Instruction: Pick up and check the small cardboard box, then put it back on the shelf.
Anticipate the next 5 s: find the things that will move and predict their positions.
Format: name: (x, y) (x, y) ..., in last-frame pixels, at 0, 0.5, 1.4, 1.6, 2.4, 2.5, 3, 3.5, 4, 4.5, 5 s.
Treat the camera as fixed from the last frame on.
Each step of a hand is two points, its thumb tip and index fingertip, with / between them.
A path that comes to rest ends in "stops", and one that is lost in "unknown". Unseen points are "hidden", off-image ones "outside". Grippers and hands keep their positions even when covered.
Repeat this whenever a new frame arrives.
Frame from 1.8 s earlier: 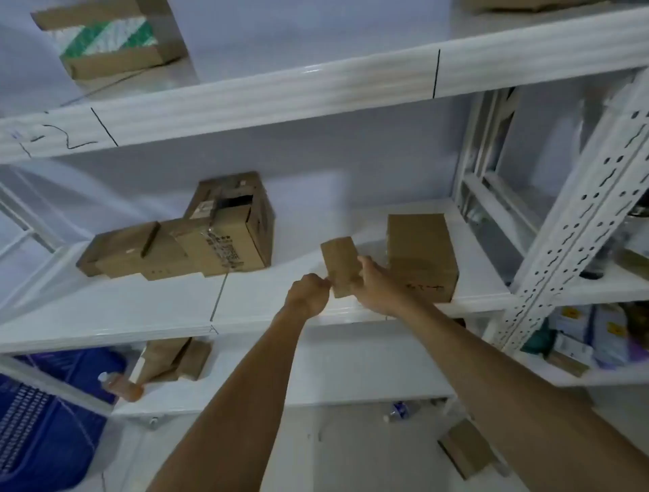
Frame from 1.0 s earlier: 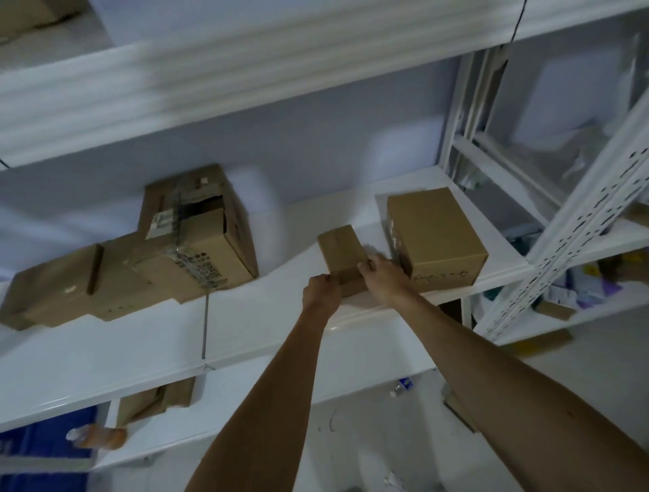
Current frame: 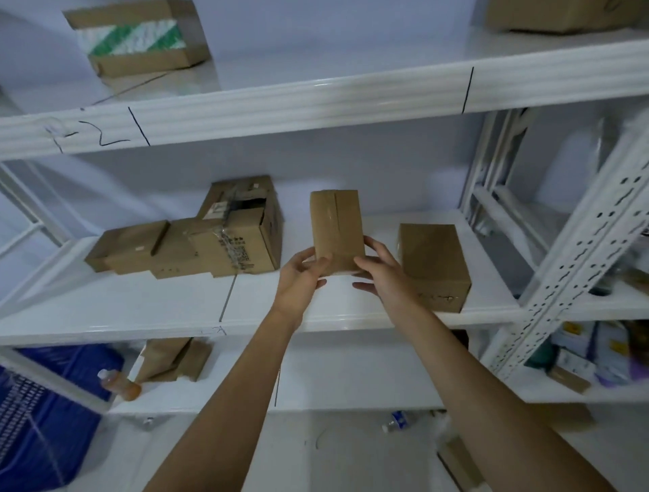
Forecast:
small cardboard box with shipping label: (337, 231) (324, 241) (342, 243) (343, 242) (342, 250) (345, 248) (345, 245) (338, 248) (335, 250) (334, 249) (320, 253)
left hand: (329, 255)/(320, 250) (316, 271)/(310, 259) (349, 285)/(322, 252) (336, 274)/(313, 256) (348, 302)/(318, 269) (329, 284)/(315, 269) (321, 299)/(323, 273) (316, 304)/(318, 279) (329, 304)/(313, 282) (315, 296)/(314, 276) (305, 298)/(323, 286)
right hand: (355, 258)/(357, 239) (345, 273)/(343, 246) (336, 254)/(357, 235) (339, 255)/(346, 240) (339, 266)/(347, 255) (346, 264)/(350, 253) (350, 263)/(343, 246) (354, 277)/(350, 260) (355, 274)/(341, 266) (344, 283)/(348, 265) (316, 296)/(344, 280)

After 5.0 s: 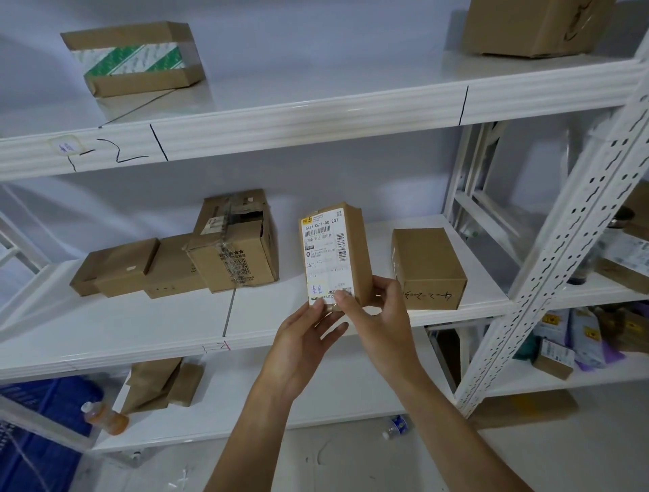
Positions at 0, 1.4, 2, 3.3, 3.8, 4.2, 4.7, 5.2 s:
small cardboard box with shipping label: (336, 257) (347, 251) (314, 262) outside outside outside outside outside
left hand: (324, 301)/(337, 289) (337, 307)/(332, 285) (309, 316)/(303, 296) outside outside outside outside outside
right hand: (339, 296)/(360, 281) (366, 291)/(364, 274) (334, 296)/(331, 273) outside outside outside outside outside

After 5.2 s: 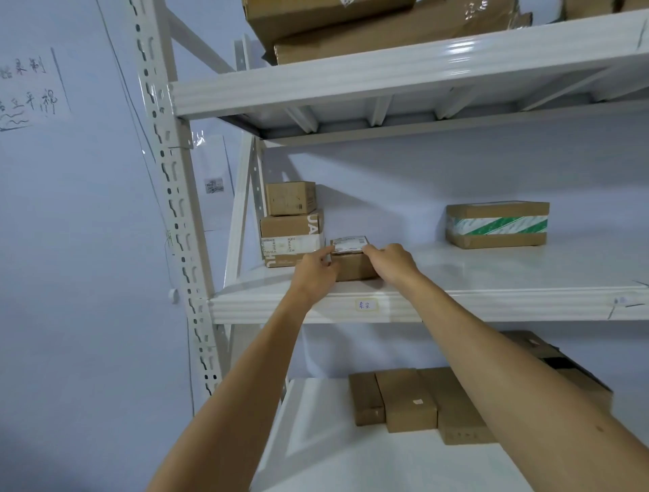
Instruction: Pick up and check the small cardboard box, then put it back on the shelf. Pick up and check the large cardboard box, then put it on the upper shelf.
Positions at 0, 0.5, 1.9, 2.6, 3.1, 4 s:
left hand: (334, 264)/(333, 246) (321, 262)/(325, 251) outside outside outside outside
right hand: (365, 246)/(374, 264) (400, 244)/(394, 251) outside outside outside outside

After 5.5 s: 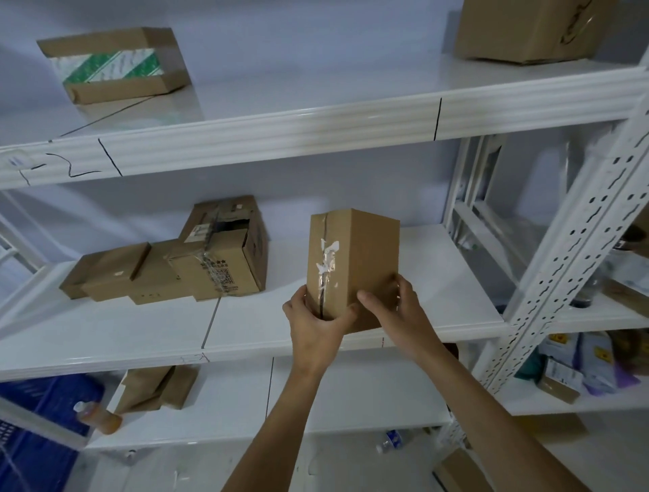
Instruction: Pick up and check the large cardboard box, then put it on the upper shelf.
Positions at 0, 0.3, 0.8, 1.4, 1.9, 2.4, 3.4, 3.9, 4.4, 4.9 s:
large cardboard box with shipping label and handwritten numbers: (354, 268) (363, 266) (372, 272) (371, 269) (372, 263) (365, 264) (367, 275) (379, 277) (370, 275) (342, 279)
left hand: (361, 304)/(320, 286) (375, 313)/(332, 283) (353, 315)/(330, 293) (363, 303)/(316, 284) (347, 300)/(343, 294) (347, 312)/(341, 299) (350, 324)/(331, 301) (384, 335)/(334, 303) (344, 316)/(342, 302) (328, 303)/(338, 293)
right hand: (359, 295)/(385, 271) (360, 289)/(393, 264) (394, 287)/(380, 288) (383, 285)/(405, 275) (396, 290)/(392, 276) (391, 307)/(391, 281) (387, 312)/(384, 288) (406, 304)/(392, 294) (395, 303)/(390, 285) (367, 319)/(397, 274)

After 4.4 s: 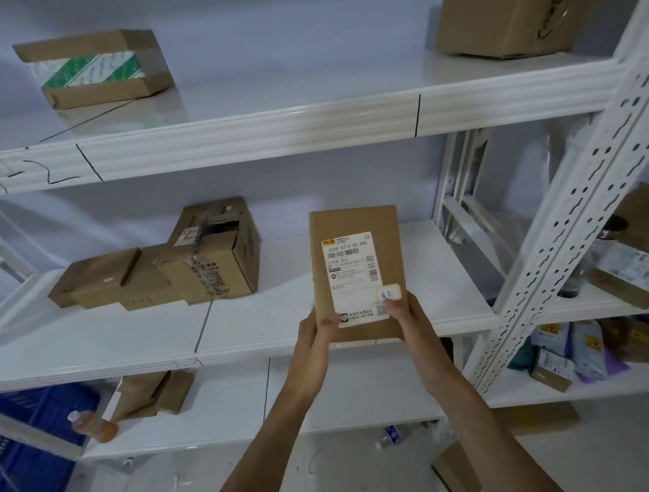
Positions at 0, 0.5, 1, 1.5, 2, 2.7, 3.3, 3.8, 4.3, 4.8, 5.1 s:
large cardboard box with shipping label and handwritten numbers: (358, 273) (331, 278) (340, 268) (354, 256) (359, 255) (267, 275) outside outside outside outside outside
left hand: (333, 314)/(332, 300) (317, 302)/(328, 292) (321, 309)/(331, 298) (325, 302)/(334, 295) (327, 301)/(336, 294) (233, 338)/(237, 313) outside outside outside outside outside
right hand: (382, 300)/(378, 282) (355, 317)/(384, 271) (380, 301)/(390, 264) (397, 285)/(389, 265) (409, 292)/(399, 265) (327, 313)/(316, 270) (66, 406)/(94, 332) outside outside outside outside

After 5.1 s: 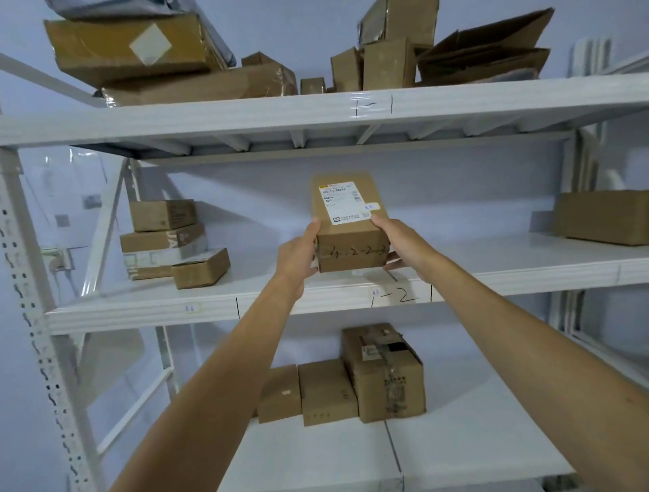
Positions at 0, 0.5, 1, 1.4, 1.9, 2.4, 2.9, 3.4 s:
large cardboard box with shipping label and handwritten numbers: (350, 222) (369, 219) (367, 237) (367, 244) (362, 222) (361, 244) stops
left hand: (317, 221)/(324, 239) (342, 225)/(345, 230) (343, 233)/(344, 237) (346, 235)/(342, 237) (339, 230)/(333, 227) (335, 227)/(333, 233) (335, 237)/(333, 235) (341, 245)/(314, 251)
right hand: (373, 214)/(367, 229) (391, 207)/(385, 224) (393, 215)/(381, 231) (392, 226)/(387, 225) (389, 224)/(386, 212) (384, 221)/(382, 219) (383, 223)/(380, 224) (385, 228)/(386, 228)

